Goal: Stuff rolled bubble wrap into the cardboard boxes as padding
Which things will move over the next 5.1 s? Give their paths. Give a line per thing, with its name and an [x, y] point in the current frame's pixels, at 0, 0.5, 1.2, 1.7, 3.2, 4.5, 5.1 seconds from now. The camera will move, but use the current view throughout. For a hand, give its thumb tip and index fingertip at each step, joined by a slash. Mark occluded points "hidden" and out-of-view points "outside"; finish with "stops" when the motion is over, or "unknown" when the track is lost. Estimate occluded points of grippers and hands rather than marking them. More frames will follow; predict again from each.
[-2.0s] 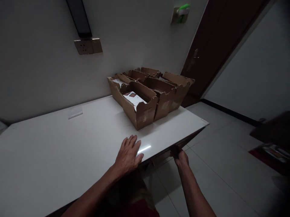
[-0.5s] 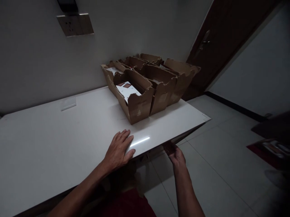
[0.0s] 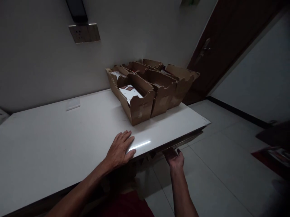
wooden drawer: [174, 145] [184, 153] [185, 158] [185, 157] [184, 165] stops
smartphone in red case: hidden hidden hidden hidden [188, 151] [144, 162] [160, 171]
left hand: [134, 150]/[134, 138] [134, 150]/[135, 138] [137, 155]/[141, 145] [169, 179]/[174, 176] [164, 205]/[178, 205] [136, 155]/[138, 152] [149, 161]/[152, 161]
right hand: [175, 149]/[174, 147] [184, 157]/[181, 155] [211, 169]/[210, 171] [180, 158]/[185, 167] [187, 152]/[195, 148] [158, 170]/[154, 155] [177, 174]/[170, 162]

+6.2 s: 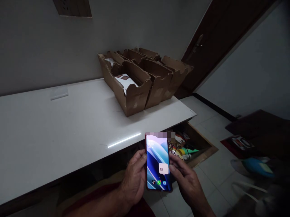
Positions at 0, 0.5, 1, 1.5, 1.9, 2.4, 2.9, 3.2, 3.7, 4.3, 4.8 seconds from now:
wooden drawer: [185, 148] [185, 148] [185, 148] [185, 148] [185, 148] [185, 148] [180, 142] [174, 130] [171, 124] hidden hidden
smartphone in red case: [159, 162] [160, 165] [160, 166] [187, 160] [178, 139] [174, 132] [174, 132] [174, 132] hidden hidden hidden
left hand: [149, 152]/[151, 153] [151, 154]/[153, 154] [151, 155]/[153, 155] [155, 167]/[156, 166] [151, 170]/[152, 169] [114, 158]/[120, 148] [104, 153]/[107, 145] [105, 154]/[108, 145] [106, 153]/[109, 146] [111, 107]/[116, 97] [130, 91]/[129, 79]
right hand: [170, 164]/[163, 153] [172, 169]/[168, 157] [171, 170]/[168, 157] [192, 157]/[187, 151] [184, 140]/[180, 140] [204, 153]/[201, 150] [198, 169]/[194, 162] [184, 150]/[180, 144] [172, 135]/[170, 131] [145, 60]/[139, 63] [120, 76]/[121, 75]

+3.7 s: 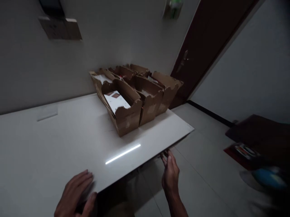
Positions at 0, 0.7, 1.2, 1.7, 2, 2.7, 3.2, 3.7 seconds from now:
bunch of bubble wrap: hidden hidden hidden hidden [107, 83] [93, 99] [90, 77] [87, 95]
left hand: [91, 189]/[95, 179] [97, 131]/[101, 120] [118, 112]/[115, 100] [115, 113]/[116, 105] [113, 112]/[112, 101] [97, 98]/[101, 97] [90, 67]/[93, 64] [86, 86]/[90, 89]
right hand: [169, 155]/[167, 148] [130, 80]/[125, 83] [109, 93]/[111, 92] [105, 87]/[107, 84] [108, 74]/[109, 77] [138, 93]/[141, 92] [128, 54]/[125, 61] [151, 70]/[153, 72]

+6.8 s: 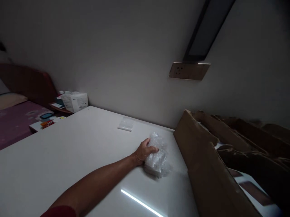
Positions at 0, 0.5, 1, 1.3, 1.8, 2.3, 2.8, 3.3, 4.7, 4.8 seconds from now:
cardboard box holding a white package: [240, 187] [240, 187] [240, 187] [240, 187] outside outside [109, 164] [108, 157] [111, 153] [114, 145]
bunch of bubble wrap: [157, 156] [154, 155] [132, 123] [122, 125] [123, 121] [123, 121] [123, 121] [123, 121] [123, 121] hidden
bubble wrap strip: hidden hidden hidden [132, 127] [132, 127] [132, 127] [132, 127] [147, 127] outside outside
left hand: [160, 150]/[158, 143] [158, 150]/[157, 143] [138, 119]/[136, 117] [121, 134]/[120, 123] [120, 146]/[122, 130] [57, 209]/[75, 169] [90, 176]/[97, 148] [98, 160]/[100, 137] [93, 160]/[97, 147] [97, 156]/[99, 144]

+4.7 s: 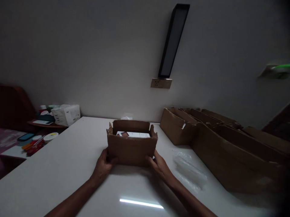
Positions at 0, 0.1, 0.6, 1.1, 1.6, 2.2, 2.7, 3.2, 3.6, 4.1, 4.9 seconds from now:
cardboard box holding a white package: [132, 143] [131, 138] [130, 135] [130, 135] [130, 135] [130, 133] [130, 127] stops
bubble wrap strip: [190, 169] [190, 169] [183, 177] [153, 210] [149, 209] [147, 206] [145, 211] [137, 191] [137, 202] [138, 205] [133, 185]
left hand: [116, 156]/[112, 147] [117, 152]/[113, 144] [119, 180]/[118, 164] outside outside outside outside outside outside outside [124, 210]/[129, 202]
right hand: [146, 154]/[144, 144] [145, 148]/[143, 140] [179, 202]/[173, 193] [151, 180]/[144, 176] [150, 159]/[148, 154] [122, 155]/[119, 149] [142, 154]/[141, 149] [130, 148]/[128, 141] [120, 141]/[119, 138] unknown

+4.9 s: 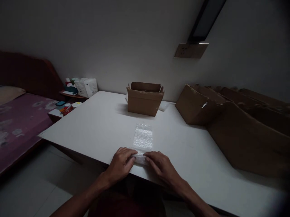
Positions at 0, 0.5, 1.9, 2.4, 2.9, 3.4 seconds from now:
cardboard box holding a white package: [145, 99] [145, 99] [145, 99] [148, 99] [150, 127] [144, 127]
bubble wrap strip: [142, 143] [144, 146] [149, 144] [174, 128] [160, 122] [147, 115]
left hand: [133, 157]/[138, 154] [135, 161]/[142, 156] [140, 139]/[136, 126] [141, 98]/[146, 98] [132, 133]/[138, 134] [118, 135]/[126, 134]
right hand: [150, 156]/[144, 154] [150, 161]/[144, 156] [152, 143]/[147, 139] [174, 126]/[172, 128] unknown

